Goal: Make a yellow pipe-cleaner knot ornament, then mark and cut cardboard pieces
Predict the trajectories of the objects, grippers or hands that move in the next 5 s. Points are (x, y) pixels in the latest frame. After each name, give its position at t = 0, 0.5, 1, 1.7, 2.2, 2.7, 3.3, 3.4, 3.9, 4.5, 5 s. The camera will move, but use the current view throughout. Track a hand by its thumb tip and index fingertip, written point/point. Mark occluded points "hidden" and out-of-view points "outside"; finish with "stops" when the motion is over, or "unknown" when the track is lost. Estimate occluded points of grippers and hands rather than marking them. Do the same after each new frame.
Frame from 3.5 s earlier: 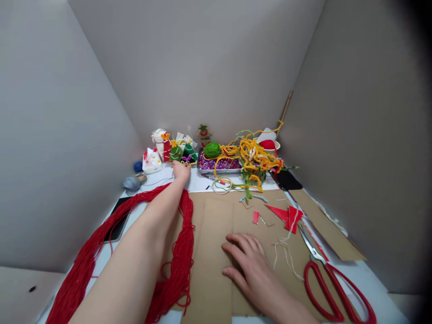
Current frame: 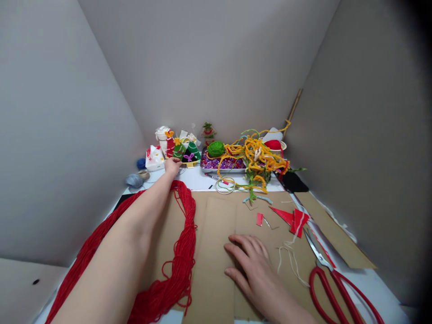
red yarn skein: (182, 190) (182, 190) (186, 213) (167, 210) (175, 191) (178, 182) (176, 196) stops
wide cardboard strip: (215, 261) (215, 261) (215, 261) (215, 261) (215, 261) (215, 261) (215, 261) (215, 261) (220, 263) (214, 262) (231, 228)
right hand: (231, 267)/(226, 250) (231, 268)/(227, 251) (230, 269)/(227, 252) (231, 271)/(228, 253) (231, 271)/(228, 253) (231, 272)/(228, 252) (244, 255)/(238, 243) (247, 252)/(243, 242) (256, 245)/(253, 238) (236, 277)/(235, 282) (246, 247)/(244, 250)

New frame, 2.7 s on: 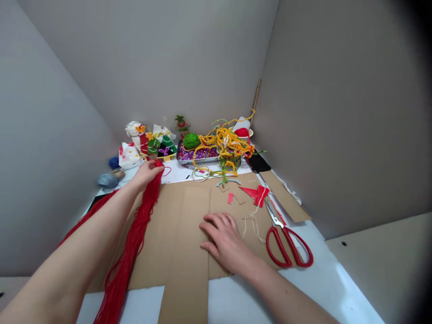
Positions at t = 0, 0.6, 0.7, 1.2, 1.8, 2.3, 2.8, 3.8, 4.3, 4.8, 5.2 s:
red yarn skein: (153, 176) (153, 188) stops
wide cardboard strip: (190, 246) (190, 246) (190, 246) (195, 240) (191, 240) (205, 209) (204, 214) (191, 248) (191, 253) stops
left hand: (165, 169)/(161, 164) (178, 239)/(176, 222) (175, 239)/(173, 223) (169, 236)/(169, 224) (166, 229)/(163, 218) (187, 266)/(194, 253) (183, 269)/(194, 254) (163, 249)/(176, 237) (182, 243)/(187, 233) (181, 244)/(186, 236) (183, 248)/(184, 238)
right hand: (204, 244)/(201, 229) (212, 227)/(208, 219) (214, 225)/(212, 218) (219, 216)/(219, 212) (203, 245)/(204, 249) (213, 220)/(212, 224) (215, 217)/(213, 221) (206, 230)/(206, 238) (208, 228)/(212, 236) (203, 240)/(205, 233) (203, 236)/(205, 233)

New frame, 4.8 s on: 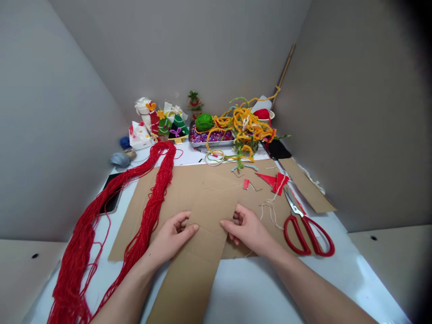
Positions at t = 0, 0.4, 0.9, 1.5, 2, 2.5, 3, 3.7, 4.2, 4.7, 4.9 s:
wide cardboard strip: (204, 236) (202, 234) (198, 231) (196, 233) (194, 238) (190, 244) (191, 243) (196, 230) (198, 225) (198, 219) (198, 219)
left hand: (199, 226)/(202, 218) (201, 229)/(200, 220) (195, 224)/(194, 215) (193, 223)/(192, 214) (194, 225)/(192, 214) (193, 226)/(192, 215) (193, 226)/(192, 215) (193, 223)/(192, 213) (191, 222)/(191, 212) (191, 218)/(190, 210) (190, 218)/(187, 209)
right hand: (221, 223)/(222, 217) (220, 220)/(221, 216) (227, 213)/(227, 209) (228, 212)/(226, 214) (229, 213)/(227, 217) (230, 213)/(229, 219) (232, 212)/(230, 217) (229, 215)/(228, 220) (229, 216)/(227, 220) (232, 210)/(230, 215) (232, 210)/(230, 215)

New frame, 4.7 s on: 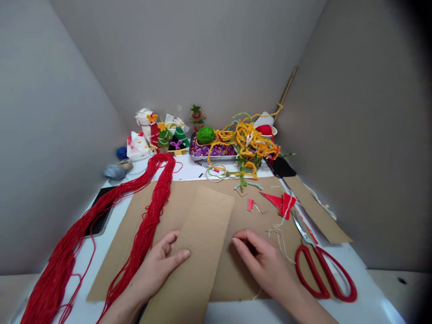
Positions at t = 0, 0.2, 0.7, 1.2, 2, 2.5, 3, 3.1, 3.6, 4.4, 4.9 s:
wide cardboard strip: (197, 249) (197, 248) (197, 255) (196, 258) (209, 254) (215, 253) (218, 261) (217, 262) (217, 263) (232, 303) (238, 307)
left hand: (189, 249)/(189, 236) (188, 248)/(185, 233) (191, 251)/(187, 235) (192, 250)/(184, 232) (211, 237)/(205, 222) (210, 228)/(209, 218) (212, 231)/(212, 217) (212, 232)/(211, 218) (209, 231)/(209, 209) (207, 239)/(211, 221) (221, 246)/(218, 227)
right hand: (237, 241)/(235, 246) (238, 241)/(235, 246) (251, 243)/(248, 248) (322, 266)/(318, 258) (274, 259)/(268, 241) (231, 230)/(236, 235) (229, 233)/(227, 229) (229, 233)/(227, 229) (232, 235)/(229, 228) (239, 235)/(227, 218) (235, 234)/(233, 236)

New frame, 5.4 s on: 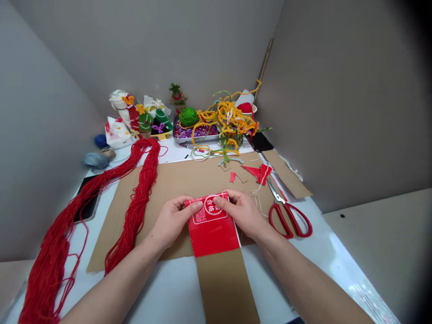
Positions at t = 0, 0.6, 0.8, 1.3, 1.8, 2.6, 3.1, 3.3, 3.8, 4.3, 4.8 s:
wide cardboard strip: (218, 252) (218, 254) (217, 256) (215, 255) (217, 254) (205, 226) (200, 224) (201, 227) (195, 231) (194, 234) (183, 248)
red-handled scissors: (283, 204) (283, 204) (283, 204) (283, 204) (283, 204) (283, 204) (283, 204) (283, 204) (282, 205) (300, 236) (265, 272)
left hand: (202, 203)/(200, 209) (204, 204)/(204, 210) (204, 202)/(201, 213) (204, 201)/(201, 209) (202, 198)/(203, 209) (207, 209)/(210, 203) (199, 216)/(204, 201) (196, 213)/(205, 202) (197, 214)/(205, 203) (196, 215)/(205, 202) (193, 227)/(204, 210)
right hand: (215, 198)/(217, 206) (213, 199)/(214, 208) (212, 201)/(214, 211) (215, 196)/(213, 209) (218, 194)/(218, 209) (234, 181)/(235, 193) (234, 182)/(233, 190) (230, 186)/(228, 195) (280, 217)/(287, 215) (302, 253)/(301, 247) outside/(264, 288)

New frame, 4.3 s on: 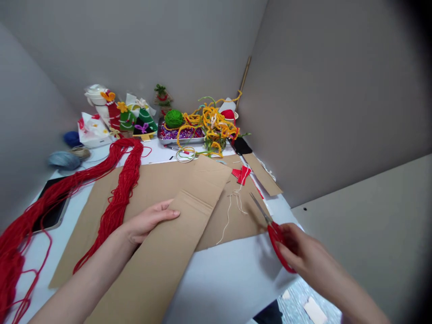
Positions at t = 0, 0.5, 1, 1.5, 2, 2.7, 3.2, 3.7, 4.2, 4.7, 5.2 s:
wide cardboard strip: (177, 234) (166, 247) (167, 251) (167, 253) (167, 253) (166, 253) (177, 262) (177, 262) (177, 263) (179, 272) (177, 271)
red-handled scissors: (272, 229) (243, 262) (236, 260) (235, 260) (236, 261) (237, 262) (234, 265) (234, 263) (231, 265) (233, 263) (231, 261)
left hand: (180, 215)/(189, 202) (176, 225)/(188, 210) (179, 229)/(191, 215) (180, 231)/(192, 218) (180, 231)/(192, 217) (180, 228)/(191, 219) (185, 242)/(199, 232) (185, 239)/(197, 232) (186, 244)/(200, 235) (191, 248)/(203, 243) (189, 247)/(202, 241)
right hand: (273, 242)/(273, 238) (269, 313)/(242, 277) (260, 305)/(231, 274) (240, 290)/(232, 277) (237, 280)/(237, 282) (240, 284)/(243, 285) (240, 295)/(230, 283) (235, 279)/(237, 287) (228, 287)/(236, 291) (227, 272)/(246, 301) (224, 263)/(238, 297)

